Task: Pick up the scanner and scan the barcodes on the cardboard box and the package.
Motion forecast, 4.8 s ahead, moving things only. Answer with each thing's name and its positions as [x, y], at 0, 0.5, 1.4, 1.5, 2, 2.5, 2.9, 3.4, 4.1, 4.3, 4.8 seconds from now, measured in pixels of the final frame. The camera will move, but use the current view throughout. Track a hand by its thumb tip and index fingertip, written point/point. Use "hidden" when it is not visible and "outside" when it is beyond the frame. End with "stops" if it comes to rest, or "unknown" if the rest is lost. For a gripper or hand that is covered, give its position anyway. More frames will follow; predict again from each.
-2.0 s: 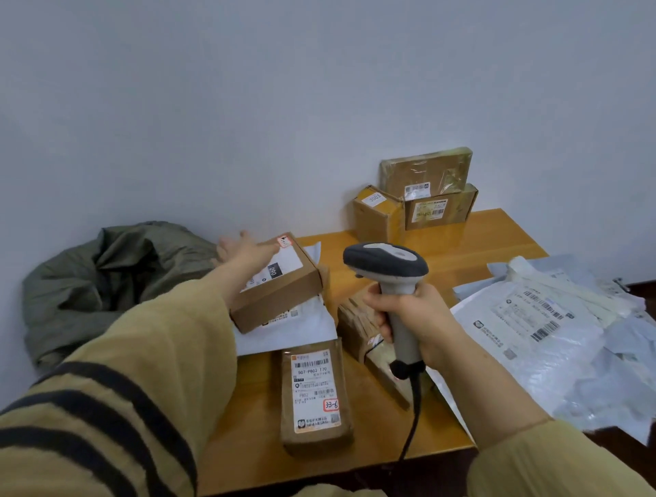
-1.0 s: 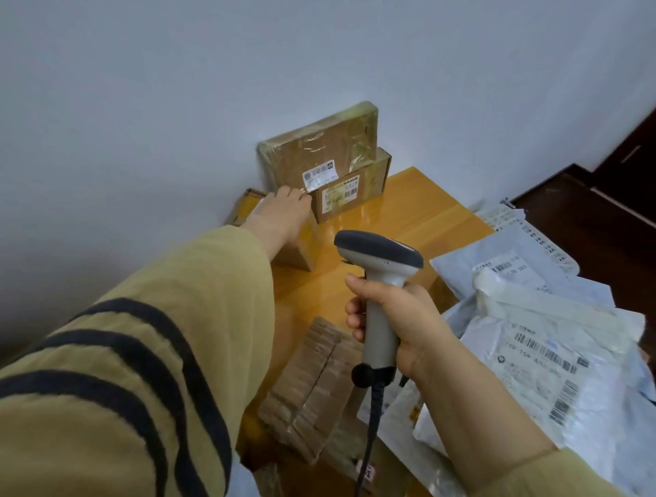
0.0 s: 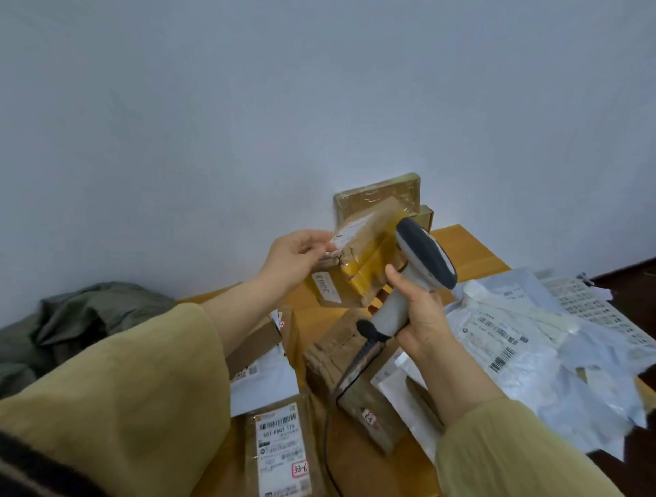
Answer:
gray handheld barcode scanner: [412, 279] [428, 287] [417, 293] [413, 296] [409, 306] [401, 298] [404, 285] [396, 286] [401, 285] [407, 286] [444, 299]
small cardboard box with yellow tape and 3003 sticker: [361, 253] [352, 261] [319, 223] [322, 228] [292, 193] [303, 180] [301, 179] [295, 182] [298, 186] [302, 191] [338, 257]
left hand: [325, 247]/[331, 234] [334, 266]/[327, 263] [293, 259]/[291, 254] [288, 253]/[281, 247] [259, 196]/[255, 201] [288, 228]/[274, 211] [286, 227]/[264, 207] [281, 227]/[260, 209] [282, 230]/[264, 210] [287, 232]/[274, 218] [325, 250]/[315, 260]
right hand: [378, 271]/[390, 263] [389, 285]/[410, 275] [384, 277]/[392, 281] [378, 280]/[382, 292] [368, 293]/[377, 314] [351, 295]/[367, 304] [353, 297]/[369, 298] [345, 295]/[360, 295] [349, 293]/[367, 294] [357, 291]/[374, 293] [402, 295]/[414, 302]

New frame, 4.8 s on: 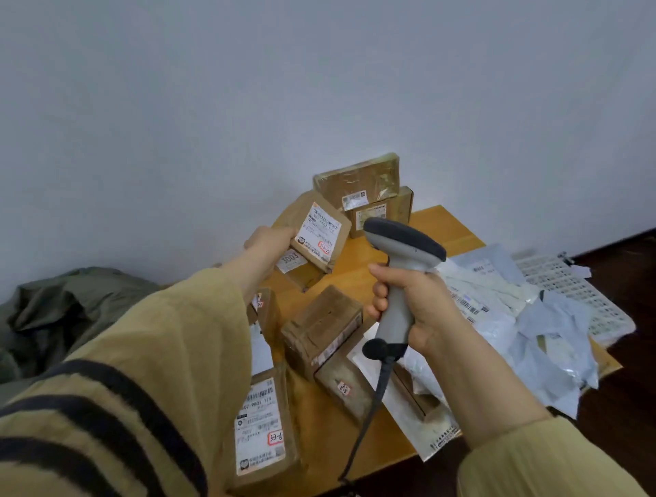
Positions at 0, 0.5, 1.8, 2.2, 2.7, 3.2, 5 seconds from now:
gray handheld barcode scanner: [402, 271] [383, 238] [462, 246] [486, 274] [433, 265] [402, 298] [411, 294]
small cardboard box with yellow tape and 3003 sticker: [310, 236] [316, 267] [299, 274] stops
flat cardboard box wrapped in clear tape: [357, 182] [357, 182] [369, 214] [376, 247] [298, 300] [318, 186] [303, 200]
left hand: [296, 229]/[288, 240] [314, 228]/[300, 229] [311, 229]/[320, 209] [325, 258]/[314, 213] [332, 232]/[329, 212] [270, 223]/[260, 212] [262, 230]/[248, 219]
right hand: [363, 268]/[374, 275] [356, 238]/[363, 242] [430, 222]/[439, 238] [431, 272]/[465, 268] [380, 270]/[409, 257] [353, 295]/[370, 302] [367, 307]/[379, 305]

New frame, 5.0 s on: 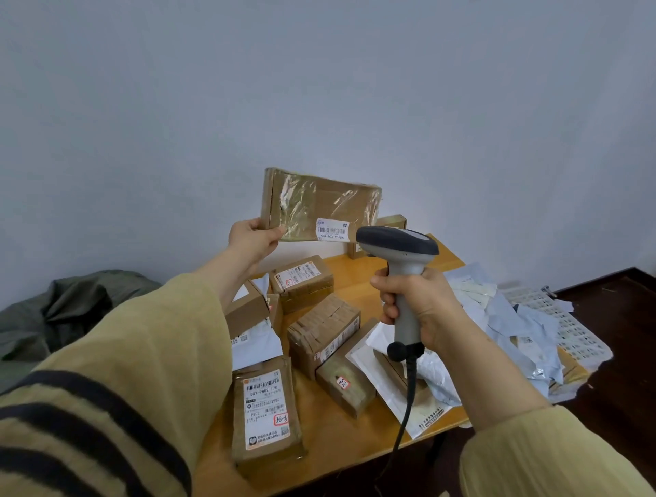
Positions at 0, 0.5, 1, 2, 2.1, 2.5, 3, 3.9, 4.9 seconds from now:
gray handheld barcode scanner: [402, 272] [420, 278] [387, 231] [403, 230] [404, 230] [413, 221] [460, 239] [377, 286] [331, 271]
flat cardboard box wrapped in clear tape: [321, 207] [308, 233] [300, 250] [283, 257] stops
flat cardboard box with 010 label: [384, 225] [384, 225] [384, 225] [379, 219] [381, 220] [383, 218] [395, 226] [281, 266] [260, 262]
right hand: [369, 281]/[378, 280] [390, 287]/[394, 284] [364, 238]/[373, 236] [384, 234]/[389, 234] [385, 235]/[391, 235] [392, 226]/[399, 226] [429, 236]/[441, 244] [345, 277]/[356, 283] [302, 295]/[310, 293]

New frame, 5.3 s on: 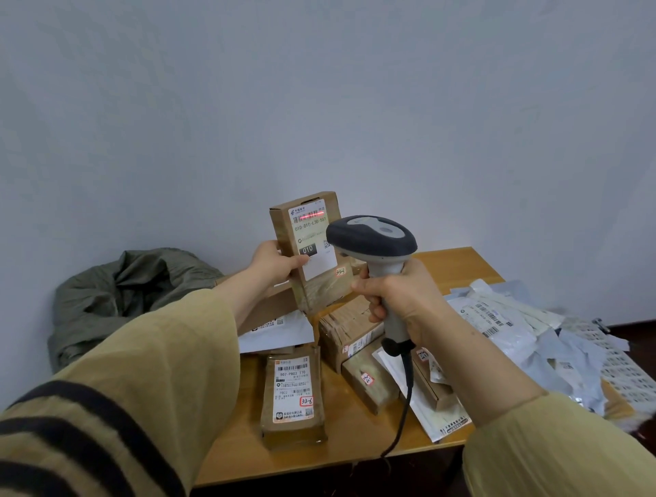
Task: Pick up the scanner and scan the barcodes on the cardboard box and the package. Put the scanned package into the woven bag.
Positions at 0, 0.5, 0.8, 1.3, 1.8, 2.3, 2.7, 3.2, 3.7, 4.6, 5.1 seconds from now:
gray handheld barcode scanner: [381, 266] [389, 267] [407, 265] [456, 286] [421, 261] [359, 277] [331, 282] [284, 279] [194, 262] [199, 272] [199, 267]
flat cardboard box with 010 label: [314, 251] [319, 257] [326, 262] [387, 271] [340, 245] [254, 280] [250, 287] [243, 285] [155, 275] [151, 303] [151, 303]
brown cardboard box with black-marked white label: [269, 305] [269, 305] [269, 305] [269, 305] [269, 305] [269, 305] [269, 305] [240, 324] [216, 314] [187, 303] [187, 303]
gray-green woven bag: [128, 295] [128, 295] [128, 295] [128, 295] [128, 295] [128, 295] [128, 295] [128, 295] [128, 295] [164, 382] [167, 369]
left hand: [306, 256]/[294, 246] [311, 260]/[301, 250] [315, 261]/[308, 256] [372, 283]/[364, 286] [322, 241]/[324, 247] [232, 277]/[233, 283] [243, 279]/[220, 272] [239, 279]/[239, 288] [139, 279]/[143, 282] [108, 328]/[77, 353] [88, 312]/[87, 320]
right hand: [351, 284]/[360, 284] [360, 286]/[370, 286] [375, 276]/[381, 275] [426, 288]/[441, 290] [398, 262]/[404, 263] [334, 281]/[331, 284] [305, 283]/[306, 278] [262, 288]/[262, 279] [173, 282]/[176, 268] [176, 283]/[197, 280] [179, 275]/[198, 273]

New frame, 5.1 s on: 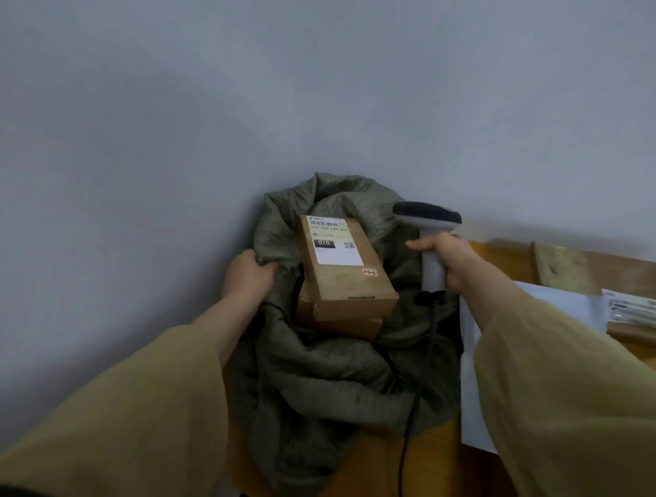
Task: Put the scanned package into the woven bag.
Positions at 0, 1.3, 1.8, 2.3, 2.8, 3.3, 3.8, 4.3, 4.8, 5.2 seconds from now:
gray handheld barcode scanner: [430, 241] outside outside outside outside [558, 377] outside outside [522, 405] [539, 357]
white mailer with handwritten label: [538, 313] [601, 425] [611, 428] [626, 454] [528, 356] [342, 254] stops
yellow-taped cardboard box with large shipping label: outside outside outside outside outside outside outside outside [429, 262] [403, 262]
gray-green woven bag: [338, 348] [303, 303] [303, 303] [303, 303] [303, 303] [303, 303] [303, 303] [303, 303] [303, 303] [336, 335]
left hand: [273, 257]/[269, 263] [527, 378]/[494, 373] [574, 415]/[531, 382] [572, 436]/[556, 409] [470, 339]/[445, 321] [382, 301]/[374, 259] [542, 486]/[508, 447] outside/[573, 480] [415, 288]/[391, 218] [414, 273]/[392, 208]
right hand: [403, 249]/[417, 244] outside outside outside [641, 414]/[615, 372] [513, 380]/[501, 348] outside outside [480, 402]/[472, 396] [498, 338]/[487, 328]

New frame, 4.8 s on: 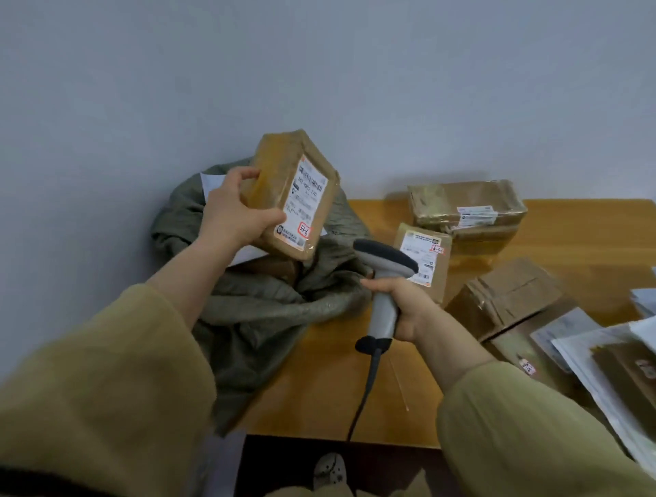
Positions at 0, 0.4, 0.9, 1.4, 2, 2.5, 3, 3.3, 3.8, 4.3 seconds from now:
gray handheld barcode scanner: [385, 282] [383, 243] [409, 197] [404, 212] [316, 211] [296, 236] [346, 183] [338, 195] [337, 195] [342, 141]
white mailer with handwritten label: [226, 220] [226, 220] [226, 220] [226, 220] [226, 220] [243, 172] [258, 186] stops
yellow-taped cardboard box with large shipping label: [292, 195] [283, 204] [312, 234] [318, 233] [318, 233] [228, 222] [258, 227] [267, 229] [285, 224] [280, 221]
gray-green woven bag: [266, 297] [262, 288] [300, 281] [287, 290] [220, 234] [211, 269] [254, 269] [270, 270] [289, 269] [288, 246]
left hand: [286, 214]/[261, 171] [289, 208]/[268, 168] [329, 240]/[346, 205] [227, 260]/[199, 270] [161, 77]/[164, 69] [238, 179]/[237, 141] [253, 230]/[256, 183] [267, 235]/[272, 189] [282, 230]/[264, 196] [286, 227]/[268, 197]
right hand: [356, 286]/[358, 290] [354, 238]/[352, 236] [378, 198]/[379, 187] [375, 209]/[393, 206] [289, 220]/[308, 201] [266, 255]/[268, 234] [327, 192]/[328, 192] [319, 202]/[317, 205] [319, 203]/[318, 207] [324, 152]/[312, 146]

